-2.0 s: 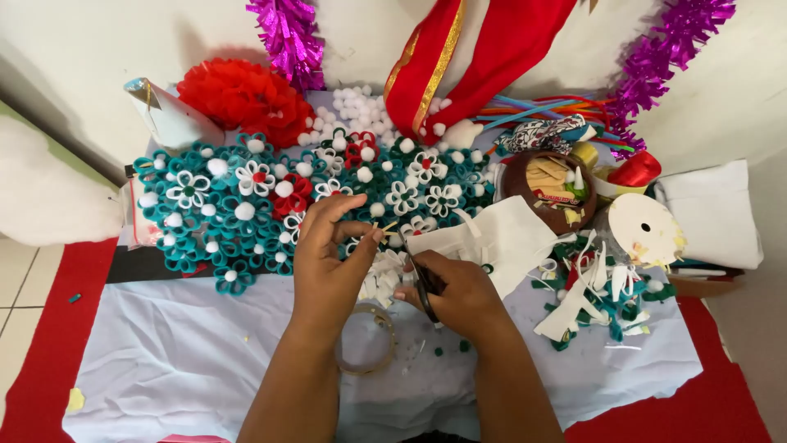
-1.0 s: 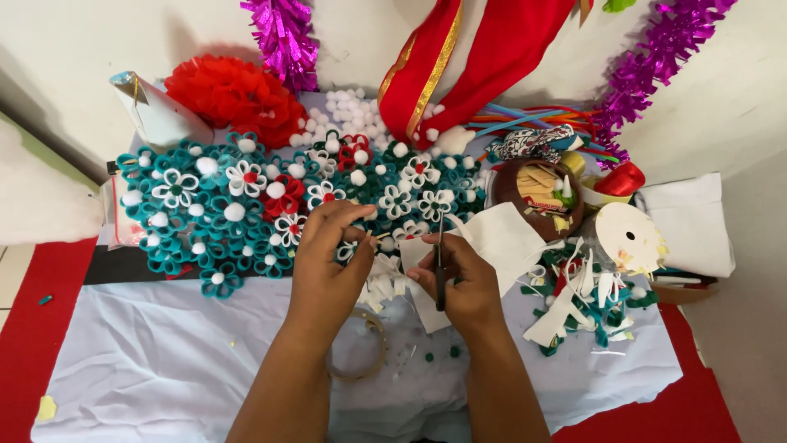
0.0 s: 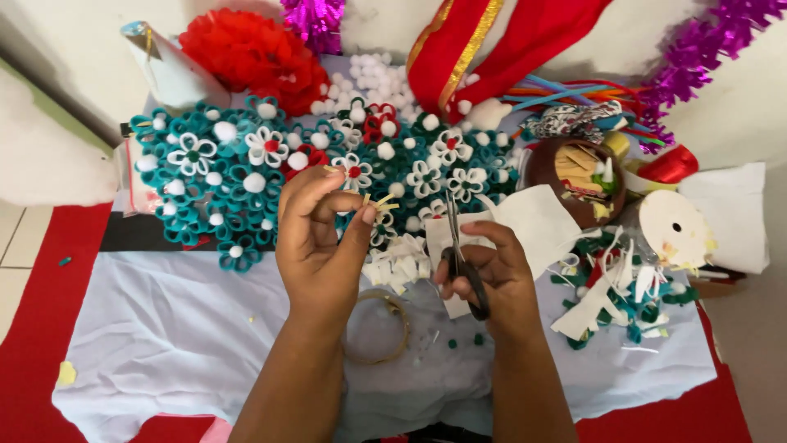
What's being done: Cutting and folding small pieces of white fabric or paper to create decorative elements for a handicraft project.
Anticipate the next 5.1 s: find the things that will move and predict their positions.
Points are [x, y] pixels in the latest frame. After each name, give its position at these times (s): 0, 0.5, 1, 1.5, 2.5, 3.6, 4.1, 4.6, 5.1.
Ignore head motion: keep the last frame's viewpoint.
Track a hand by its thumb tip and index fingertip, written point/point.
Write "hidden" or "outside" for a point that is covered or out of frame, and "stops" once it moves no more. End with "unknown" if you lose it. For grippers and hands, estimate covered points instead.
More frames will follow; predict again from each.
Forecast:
black-handled scissors: [459, 256] [427, 272] [432, 268] [426, 272] [428, 263] [424, 259] [421, 259] [424, 245] [409, 260]
small pale yellow tape strips: [382, 203] [388, 201] [401, 202] [395, 202] [404, 198] [401, 194] [394, 194] [385, 194] [390, 216]
left hand: [365, 209]/[339, 178] [373, 209]/[349, 184] [392, 211]/[373, 192] [380, 210]/[361, 192] [386, 205]/[374, 191] [385, 202]/[371, 188] [352, 196]/[366, 179] [356, 193]/[366, 166] [351, 188]/[381, 164]
right hand: [449, 281]/[464, 226] [433, 300]/[426, 252] [430, 297]/[430, 248] [420, 295]/[421, 249] [417, 289]/[423, 239] [416, 286]/[421, 237] [407, 278]/[414, 236] [415, 262]/[428, 226] [407, 275]/[408, 241]

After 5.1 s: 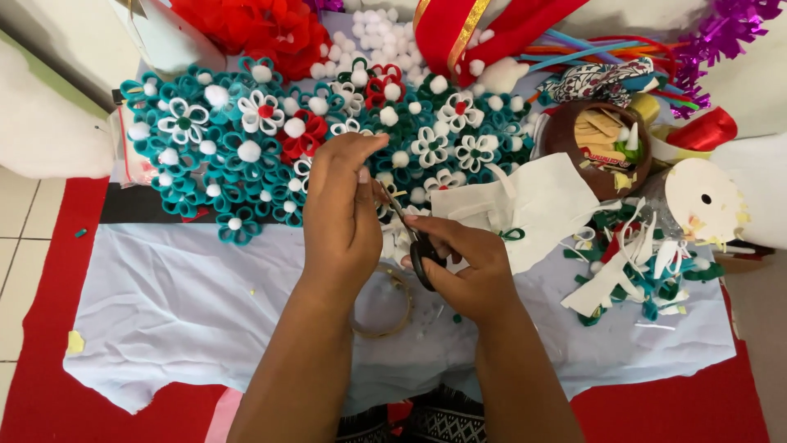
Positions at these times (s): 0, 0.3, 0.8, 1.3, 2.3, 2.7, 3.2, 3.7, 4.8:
black-handled scissors: [414, 239] [415, 240] [424, 251] [436, 257] [427, 260] [427, 266] [443, 243] [444, 246] [439, 240]
left hand: [349, 164]/[381, 136] [360, 171]/[393, 143] [359, 182]/[388, 151] [372, 196]/[397, 154] [380, 194]/[384, 139] [347, 179]/[352, 133] [382, 183]/[369, 139] [389, 185]/[380, 142] [361, 182]/[373, 139]
right hand: [413, 254]/[413, 219] [409, 256]/[411, 222] [418, 273]/[416, 229] [434, 278]/[427, 235] [416, 278]/[413, 234] [417, 287]/[413, 243] [436, 266]/[439, 218] [434, 266]/[437, 218] [430, 262]/[434, 217]

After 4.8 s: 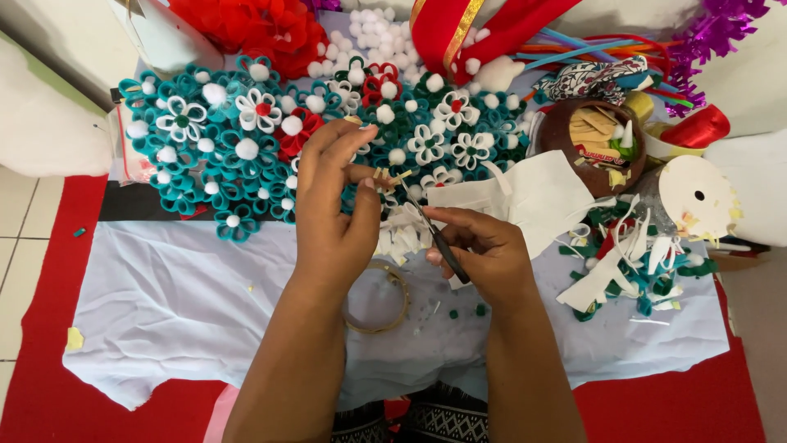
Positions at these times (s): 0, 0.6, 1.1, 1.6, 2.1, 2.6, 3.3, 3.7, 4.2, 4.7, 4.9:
black-handled scissors: [437, 235] [432, 223] [432, 212] [438, 244] [435, 249] [438, 255] [442, 265] [444, 262] [494, 201] [475, 208] [506, 195]
small pale yellow tape strips: [392, 177] [389, 175] [389, 203] [394, 213] [396, 209] hidden hidden hidden [417, 225] [421, 238] [414, 240]
left hand: [358, 177]/[370, 134] [362, 183]/[370, 123] [354, 176]/[367, 121] [369, 188]/[377, 118] [375, 190]/[392, 129] [386, 198]/[399, 127] [395, 211]/[418, 142] [382, 197]/[406, 135] [398, 192]/[399, 128] [425, 206]/[412, 125] [427, 206]/[422, 132]
right hand: [427, 257]/[431, 212] [427, 246]/[430, 207] [442, 226]/[429, 194] [444, 258]/[432, 228] [437, 267]/[425, 235] [433, 276]/[430, 236] [435, 287]/[430, 244] [440, 293]/[432, 250] [480, 221]/[505, 176] [451, 218]/[479, 173] [466, 215]/[509, 174]

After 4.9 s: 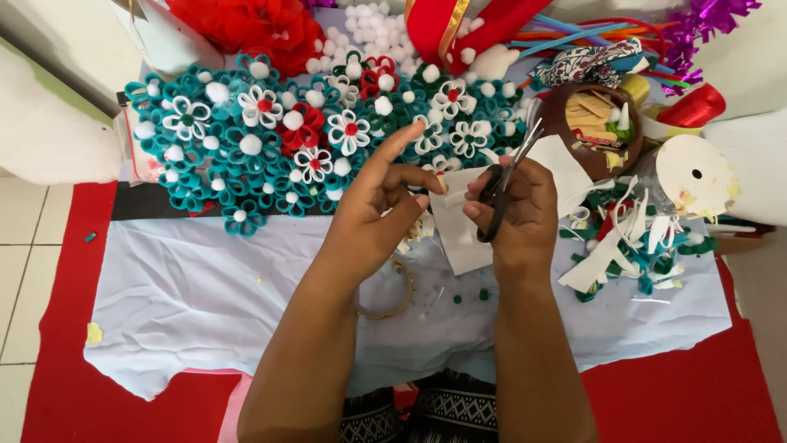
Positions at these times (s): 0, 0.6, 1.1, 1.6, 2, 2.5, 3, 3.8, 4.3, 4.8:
black-handled scissors: [503, 183] [462, 215] [458, 211] [459, 206] [459, 206] [461, 204] [485, 191] [438, 213] stops
small pale yellow tape strips: [414, 229] [438, 136] [460, 140] [461, 140] [458, 139] [445, 138] [441, 163] [410, 149] [408, 145] [398, 139]
left hand: [425, 196]/[418, 124] [394, 205]/[424, 131] [412, 183]/[450, 137] [420, 183]/[451, 136] [421, 184]/[451, 135] [407, 175]/[443, 138] [400, 208]/[379, 113] [394, 180]/[380, 115] [386, 172]/[387, 125] [372, 167]/[354, 115]
right hand: [465, 204]/[506, 162] [444, 239]/[454, 192] [446, 236]/[465, 188] [448, 227]/[465, 184] [450, 223]/[463, 183] [455, 219]/[465, 179] [462, 206]/[493, 167] [427, 230]/[440, 190] stops

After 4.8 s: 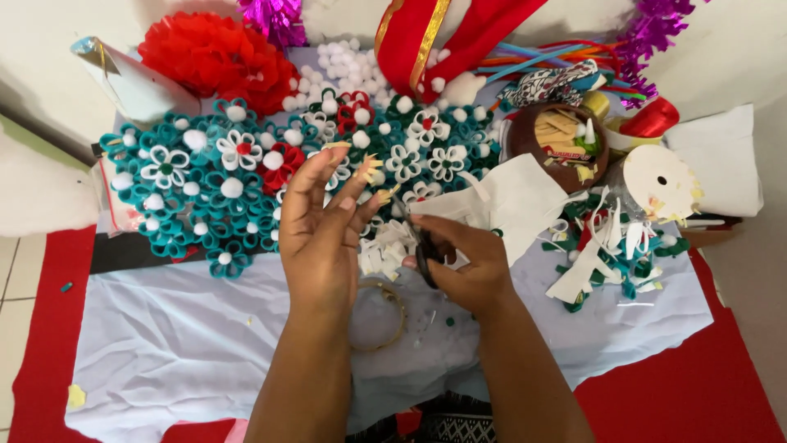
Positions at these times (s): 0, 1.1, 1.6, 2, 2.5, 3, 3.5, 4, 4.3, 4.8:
black-handled scissors: [419, 242] [437, 273] [444, 280] [452, 284] [459, 273] [449, 272] [450, 274] [450, 270] [443, 272] [434, 274]
small pale yellow tape strips: [373, 171] [395, 186] [406, 206] [415, 217] [412, 202] [402, 202] [406, 203] [395, 200] [388, 201] [374, 195]
left hand: [348, 200]/[327, 152] [368, 219]/[398, 178] [373, 235]/[410, 195] [377, 241]/[416, 204] [378, 229]/[404, 186] [375, 228]/[403, 184] [381, 226]/[411, 190] [394, 231]/[402, 179] [386, 228]/[395, 176] [379, 215]/[368, 161]
right hand: [408, 256]/[417, 217] [434, 297]/[423, 257] [449, 296]/[424, 270] [471, 292]/[431, 273] [485, 289]/[442, 260] [468, 289]/[434, 257] [460, 284]/[429, 261] [467, 278]/[434, 263] [451, 287]/[426, 261] [437, 290]/[420, 262]

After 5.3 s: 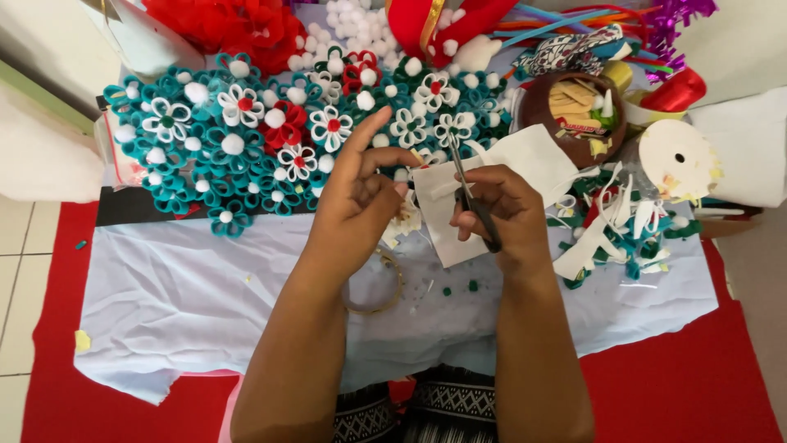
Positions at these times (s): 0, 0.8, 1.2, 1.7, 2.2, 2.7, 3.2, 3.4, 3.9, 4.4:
black-handled scissors: [469, 199] [463, 185] [453, 197] [444, 201] [490, 178] [484, 178] [493, 173] [491, 170] [483, 170] [477, 228]
small pale yellow tape strips: [407, 213] hidden hidden hidden hidden hidden hidden hidden [436, 195] [419, 188]
left hand: [402, 183]/[385, 113] [421, 211]/[439, 142] [424, 211]/[445, 154] [418, 208]/[440, 164] [417, 195]/[435, 165] [434, 201]/[446, 191] [435, 204]/[445, 196] [435, 203]/[447, 195] [422, 200]/[428, 200] [405, 191]/[417, 191]
right hand: [457, 216]/[463, 179] [442, 202]/[475, 153] [440, 206]/[460, 181] [424, 212]/[452, 196] [470, 196]/[500, 171] [475, 195]/[496, 151] [485, 189]/[497, 132] [486, 187]/[494, 130] [464, 190]/[485, 148] [471, 250]/[468, 216]

